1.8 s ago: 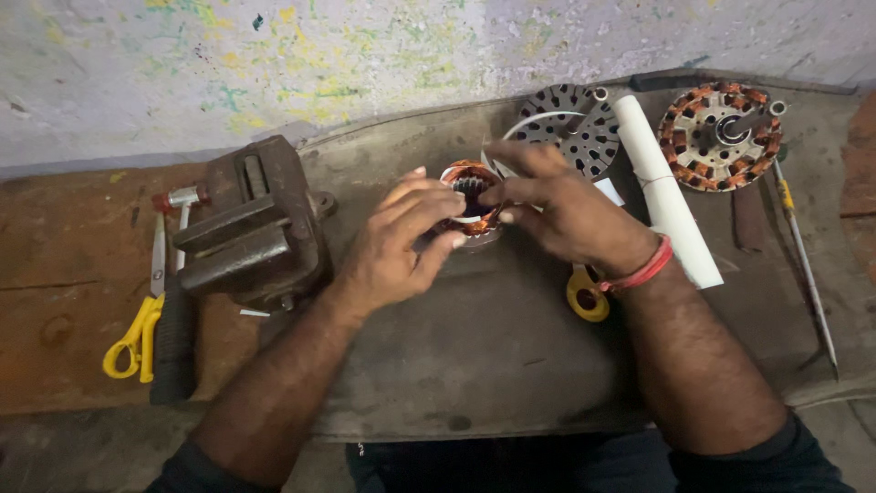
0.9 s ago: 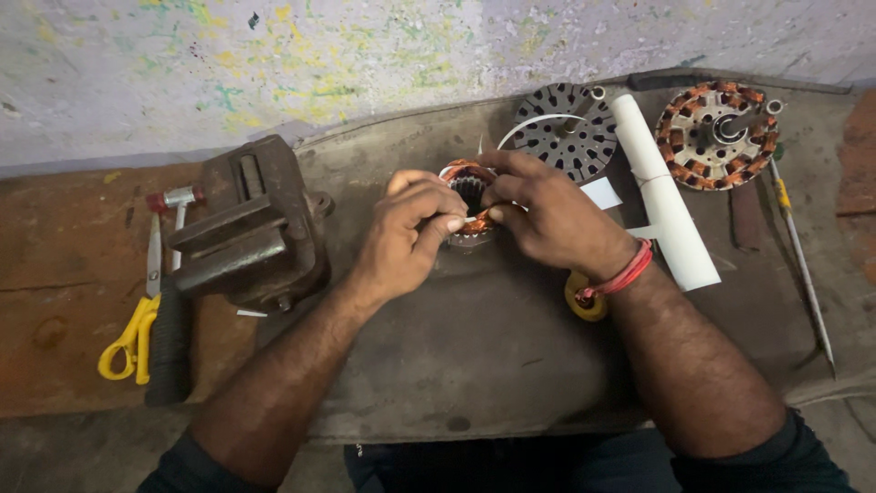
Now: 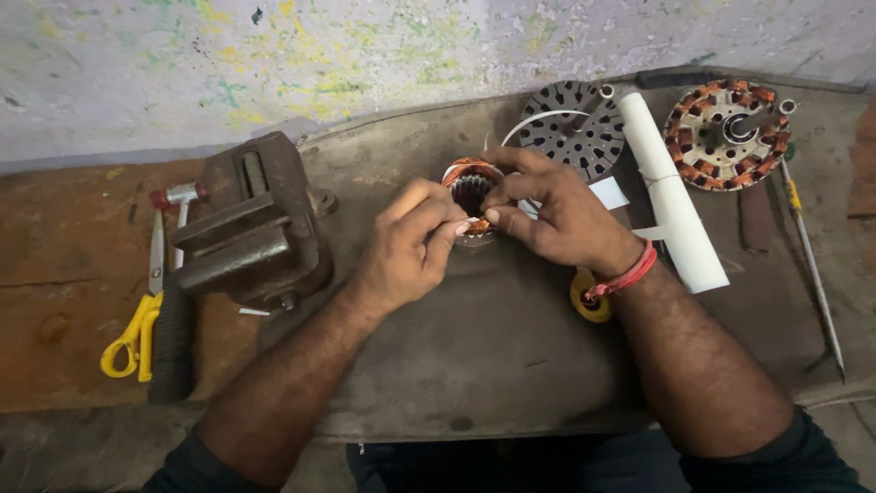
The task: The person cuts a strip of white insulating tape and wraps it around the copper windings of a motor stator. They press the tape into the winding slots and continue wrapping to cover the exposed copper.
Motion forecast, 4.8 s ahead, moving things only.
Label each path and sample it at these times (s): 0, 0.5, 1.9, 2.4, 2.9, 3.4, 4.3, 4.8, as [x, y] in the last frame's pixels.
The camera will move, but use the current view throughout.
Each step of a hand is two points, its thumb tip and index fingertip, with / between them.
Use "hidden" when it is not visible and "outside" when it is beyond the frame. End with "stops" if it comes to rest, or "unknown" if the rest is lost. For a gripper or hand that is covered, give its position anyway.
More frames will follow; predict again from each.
left hand: [462, 222]/[460, 217] [463, 220]/[465, 211] [465, 249]/[465, 215] [435, 239]/[439, 168] [410, 225]/[402, 158] [404, 218]/[402, 162] [402, 216]/[405, 168] [434, 243]/[421, 160]
right hand: [495, 219]/[492, 209] [492, 216]/[491, 210] [489, 244]/[481, 228] [474, 251]/[452, 179] [438, 254]/[435, 175] [436, 242]/[455, 141] [432, 235]/[442, 162] [489, 184]/[523, 126]

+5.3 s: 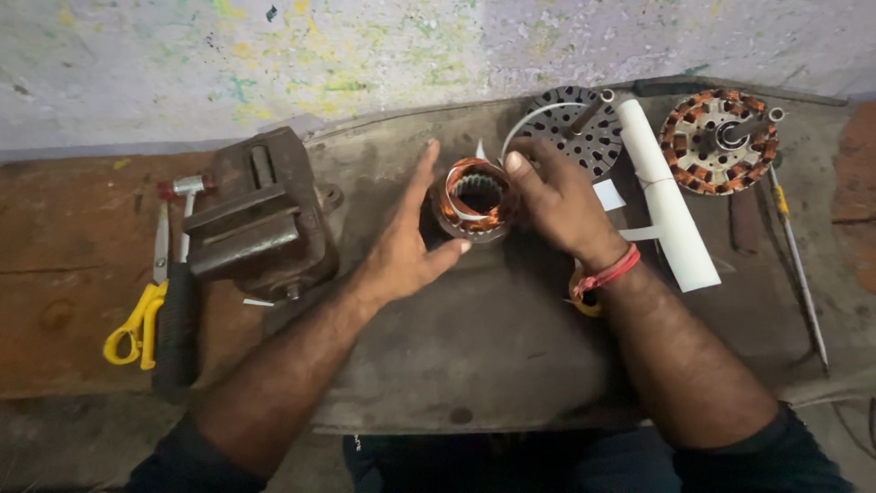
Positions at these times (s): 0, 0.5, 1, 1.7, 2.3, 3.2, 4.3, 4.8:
small motor stator with copper windings: [475, 200] [480, 209] [480, 210] [477, 209] [489, 212] [473, 207] [472, 198] [464, 194]
short white insulating strip: [469, 215] [483, 227] hidden hidden [483, 200] stops
left hand: [466, 243]/[428, 144] [490, 271]/[474, 199] [482, 259]/[479, 224] [479, 255]/[478, 226] [514, 270]/[454, 158] [463, 253]/[443, 141] [453, 158]/[445, 160] [449, 152]/[444, 164]
right hand: [517, 162]/[517, 152] [504, 195]/[507, 159] [494, 221]/[486, 165] [494, 227]/[485, 166] [512, 185]/[502, 143] [516, 158]/[511, 158] [462, 251]/[483, 132] [456, 241]/[481, 150]

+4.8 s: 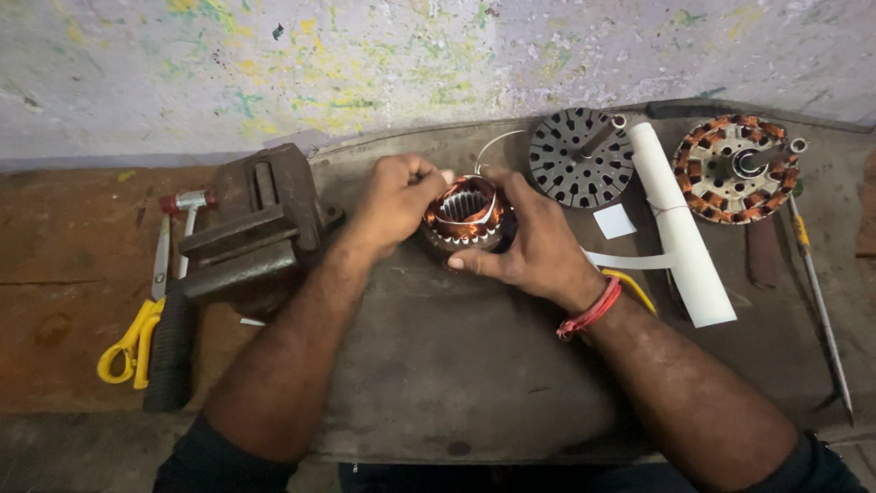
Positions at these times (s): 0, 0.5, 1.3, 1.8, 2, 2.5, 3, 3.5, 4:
small motor stator with copper windings: [465, 216] [465, 219] [483, 228] [486, 221] stops
short white insulating strip: [464, 223] [464, 223] [464, 223] [464, 223] [464, 223] [457, 244] [463, 244] stops
left hand: [451, 173]/[447, 184] [451, 174]/[448, 190] [444, 184]/[446, 152] [434, 181]/[424, 150] [442, 189]/[438, 161] [453, 218]/[460, 202] [443, 220]/[465, 195] [462, 227]/[471, 216] [465, 209]/[462, 202]
right hand: [453, 266]/[482, 173] [456, 270]/[485, 175] [489, 301]/[489, 175] [518, 271]/[511, 161] [513, 269]/[509, 172] [504, 253]/[506, 232] [504, 247]/[515, 243] [506, 244]/[506, 232] [503, 242]/[504, 231]

